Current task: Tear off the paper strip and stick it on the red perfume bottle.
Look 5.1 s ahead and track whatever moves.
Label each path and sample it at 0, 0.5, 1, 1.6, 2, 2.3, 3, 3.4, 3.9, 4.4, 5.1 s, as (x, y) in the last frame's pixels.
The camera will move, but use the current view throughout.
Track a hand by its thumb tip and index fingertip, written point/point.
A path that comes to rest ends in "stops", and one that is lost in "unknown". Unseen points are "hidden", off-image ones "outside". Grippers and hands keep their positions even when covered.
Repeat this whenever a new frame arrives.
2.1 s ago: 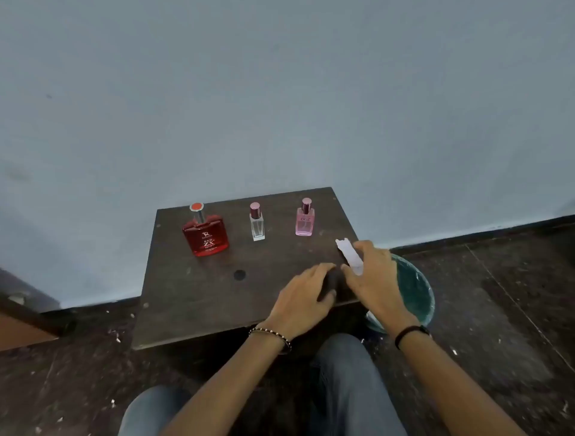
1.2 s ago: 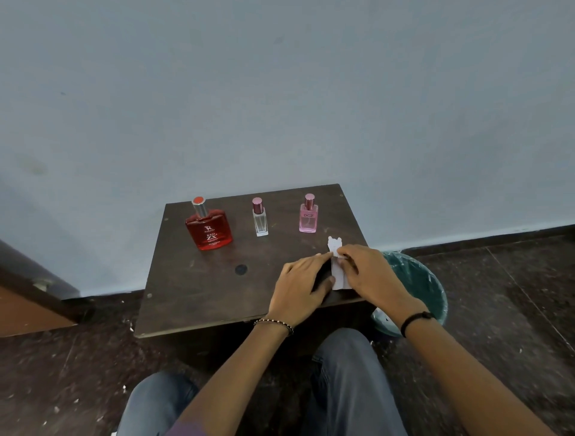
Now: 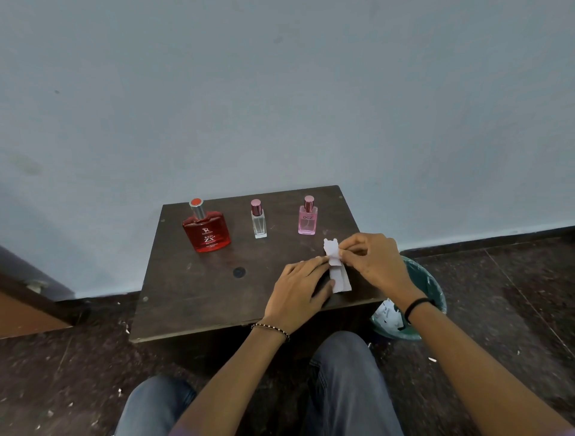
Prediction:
red perfume bottle: (208, 232) (208, 232) (208, 232) (208, 232) (208, 232) (205, 232) (253, 265) (267, 300) (260, 269) (258, 258) (274, 278)
silver cap with red top: (197, 208) (197, 208) (197, 208) (197, 208) (197, 208) (198, 207) (248, 222) (250, 258) (244, 226) (218, 213) (228, 241)
small white paper strip: hidden hidden hidden (299, 250) (229, 268) (203, 270) (222, 261) (224, 252) (226, 241) (228, 229) (239, 250)
left hand: (330, 281)/(330, 261) (328, 275)/(329, 264) (328, 273)/(329, 262) (292, 237)/(302, 251) (225, 261)/(234, 268) (197, 264)/(184, 255) (213, 253)/(222, 246) (252, 238)/(262, 254) (254, 216)/(256, 241) (226, 201)/(234, 223) (234, 224)/(239, 235)
right hand: (340, 251)/(340, 248) (336, 253)/(337, 256) (341, 246)/(343, 249) (304, 251)/(303, 249) (230, 248)/(233, 228) (191, 240)/(205, 211) (237, 255)/(240, 244) (245, 285)/(243, 278) (238, 258)/(239, 253) (243, 264)/(254, 253) (252, 274)/(252, 243)

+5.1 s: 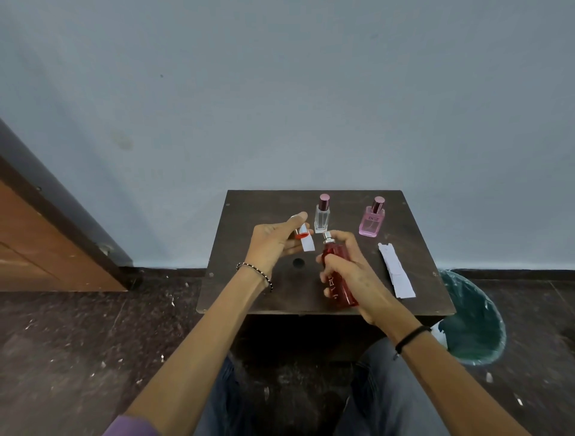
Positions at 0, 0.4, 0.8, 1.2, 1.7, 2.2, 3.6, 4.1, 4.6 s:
red perfume bottle: (339, 274) (321, 262) (318, 262) (344, 264) (323, 282) (318, 273) (272, 194) (264, 194) (265, 196)
silver cap with red top: (300, 231) (303, 231) (304, 231) (299, 232) (300, 231) (305, 233) (272, 157) (262, 167) (264, 171)
small white paper strip: (307, 241) (310, 245) (312, 245) (311, 239) (307, 241) hidden (257, 223) (265, 221) (264, 222)
left hand: (306, 215)/(308, 226) (306, 219)/(309, 231) (306, 219)/(310, 230) (303, 218)/(310, 233) (300, 216)/(308, 229) (309, 221)/(315, 237) (257, 226)/(248, 213) (266, 216)/(246, 210) (267, 215)/(256, 220)
right hand: (320, 266)/(322, 236) (310, 265)/(313, 228) (306, 264)/(313, 227) (319, 256)/(340, 247) (311, 254)/(299, 265) (303, 244)/(307, 253) (262, 177)/(276, 176) (255, 186)/(265, 179) (257, 190)/(267, 182)

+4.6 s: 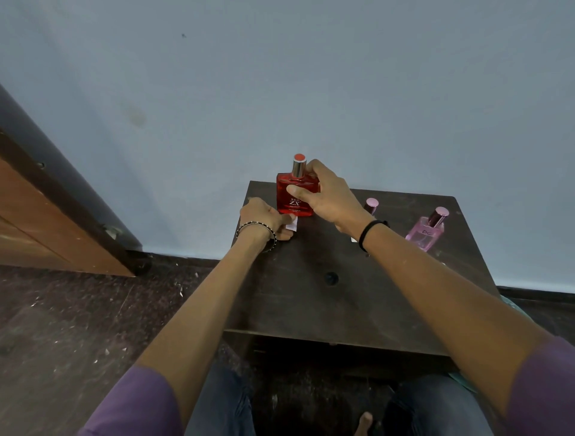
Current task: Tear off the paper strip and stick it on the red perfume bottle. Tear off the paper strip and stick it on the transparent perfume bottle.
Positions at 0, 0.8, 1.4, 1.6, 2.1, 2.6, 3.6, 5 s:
stack of long white paper strips: (462, 299) (462, 299) (463, 304) (469, 305) (466, 310) (460, 307) (459, 305) (454, 287)
left hand: (295, 215)/(283, 220) (304, 241)/(301, 247) (422, 304)/(426, 296) (438, 298)/(439, 281) (434, 295)/(436, 279) (435, 289)/(437, 278) (442, 313)/(444, 298) (335, 259)/(340, 263)
right hand: (289, 186)/(300, 177) (333, 213)/(335, 196) (439, 303)/(444, 272) (442, 314)/(446, 267) (446, 303)/(446, 276) (452, 314)/(445, 276) (455, 282)/(455, 287) (354, 230)/(372, 209)

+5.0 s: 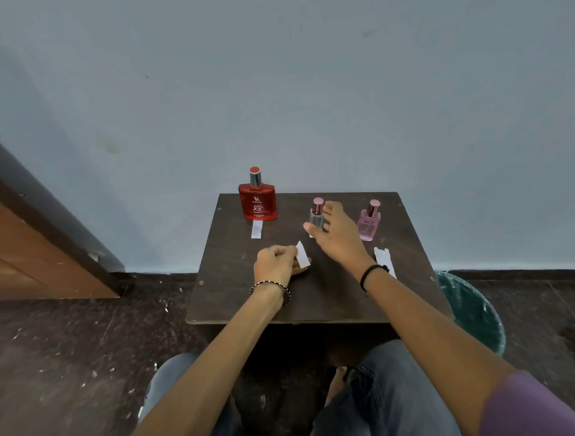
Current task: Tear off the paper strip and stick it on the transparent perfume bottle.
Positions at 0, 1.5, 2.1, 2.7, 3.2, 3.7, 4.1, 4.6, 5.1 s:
transparent perfume bottle: (315, 223) (361, 272) (375, 278) (375, 282) (379, 283) (380, 284) (381, 284) (369, 272) (358, 258)
pink metallic cap: (317, 206) (311, 234) (318, 238) (324, 239) stops
small white paper strip: (303, 255) (325, 249) (334, 252) (339, 253) (342, 253) (342, 250) (345, 250) (345, 247) (339, 249)
left hand: (294, 253)/(298, 255) (322, 229)/(324, 238) (326, 233)/(329, 238) (332, 234)/(335, 239) stops
right hand: (306, 225)/(322, 207) (348, 262)/(330, 244) (361, 260)/(346, 243) (361, 254)/(358, 265) (367, 254)/(341, 242) (365, 253)/(349, 245) (371, 250)/(357, 246) (361, 248)/(351, 242) (339, 250)/(341, 246)

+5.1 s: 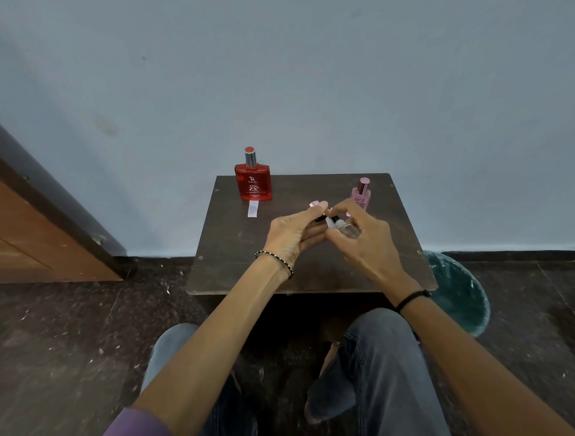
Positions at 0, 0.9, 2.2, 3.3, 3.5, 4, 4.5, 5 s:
transparent perfume bottle: (347, 230) (354, 230) (364, 235) (365, 255) (353, 253) (347, 251) (350, 258) (343, 250)
pink metallic cap: (317, 209) (318, 208) (322, 209) (316, 208) (322, 210) (323, 210) (320, 213) (332, 222)
small white paper strip: (330, 222) (334, 221) (337, 226) (333, 224) (335, 226) (337, 228) (337, 224) (349, 228)
left hand: (327, 206)/(329, 211) (329, 206)/(331, 213) (332, 207)/(334, 214) (326, 207)/(329, 210) (332, 210)/(336, 215) (333, 211)/(337, 217) (329, 213)/(335, 218) (337, 221)/(343, 227)
right hand: (329, 223)/(331, 219) (333, 225)/(341, 217) (352, 223)/(350, 217) (359, 213)/(349, 252) (342, 217)/(339, 255) (341, 213)/(337, 235) (362, 227)/(342, 246) (365, 213)/(352, 227)

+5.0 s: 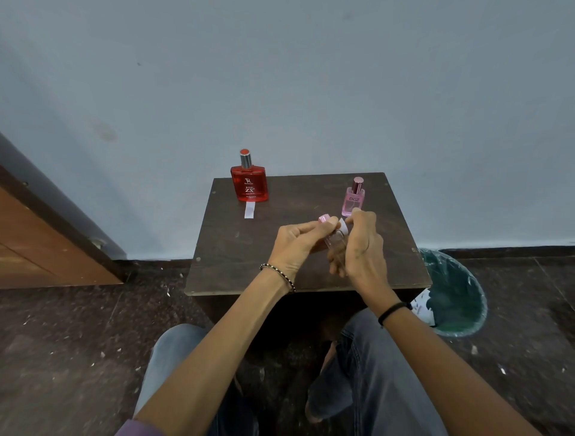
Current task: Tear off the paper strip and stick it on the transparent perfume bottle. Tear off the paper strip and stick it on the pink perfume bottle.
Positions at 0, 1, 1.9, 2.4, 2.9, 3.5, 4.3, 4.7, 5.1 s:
transparent perfume bottle: (338, 248) (327, 237) (304, 198) (299, 190) stops
pink metallic cap: (326, 221) (316, 210) (303, 176) (300, 171) stops
stack of long white paper strips: (365, 239) (365, 239) (365, 239) (365, 239) (365, 239) (365, 239) (384, 249) stops
small white paper strip: (343, 227) hidden (299, 216) (300, 206) stops
left hand: (331, 220)/(337, 226) (308, 194)/(316, 216) (295, 216)/(289, 207) (295, 203)/(285, 195) (292, 208)/(287, 197) (288, 214)/(289, 207) (363, 258)/(366, 233) (362, 256)/(366, 231) (363, 252)/(368, 234)
right hand: (358, 212)/(346, 226) (337, 201)/(327, 217) (300, 190)/(302, 177) (303, 189)/(301, 172) (304, 192)/(298, 176) (314, 195)/(309, 169) (377, 272)/(380, 238) (374, 247)/(376, 229) (373, 237)/(376, 235)

